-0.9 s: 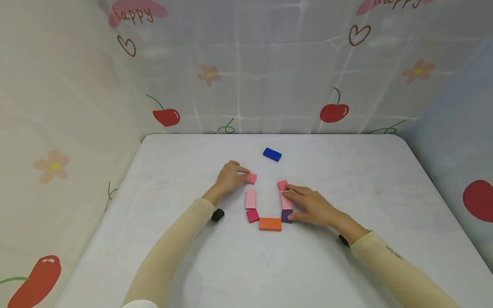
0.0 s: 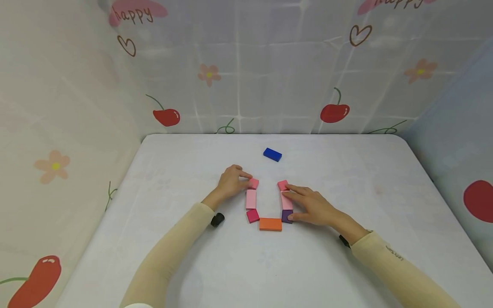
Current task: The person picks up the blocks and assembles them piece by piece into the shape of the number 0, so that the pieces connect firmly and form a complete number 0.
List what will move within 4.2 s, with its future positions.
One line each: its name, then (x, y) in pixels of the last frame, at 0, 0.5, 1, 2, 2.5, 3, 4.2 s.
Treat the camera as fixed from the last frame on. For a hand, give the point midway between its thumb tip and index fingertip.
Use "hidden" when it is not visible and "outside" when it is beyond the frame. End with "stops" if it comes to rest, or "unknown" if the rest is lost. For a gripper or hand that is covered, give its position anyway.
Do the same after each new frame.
left hand: (254, 180) (254, 181) (254, 182) (255, 186) (257, 207) stops

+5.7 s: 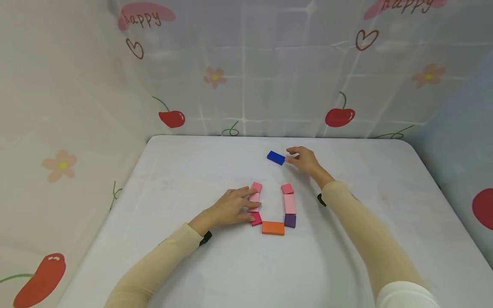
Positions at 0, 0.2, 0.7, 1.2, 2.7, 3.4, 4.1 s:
blue rectangular block: (276, 157) (276, 157) (276, 157) (275, 162) (272, 181) stops
right hand: (289, 155) (286, 155) (284, 157) (284, 161) (281, 178) stops

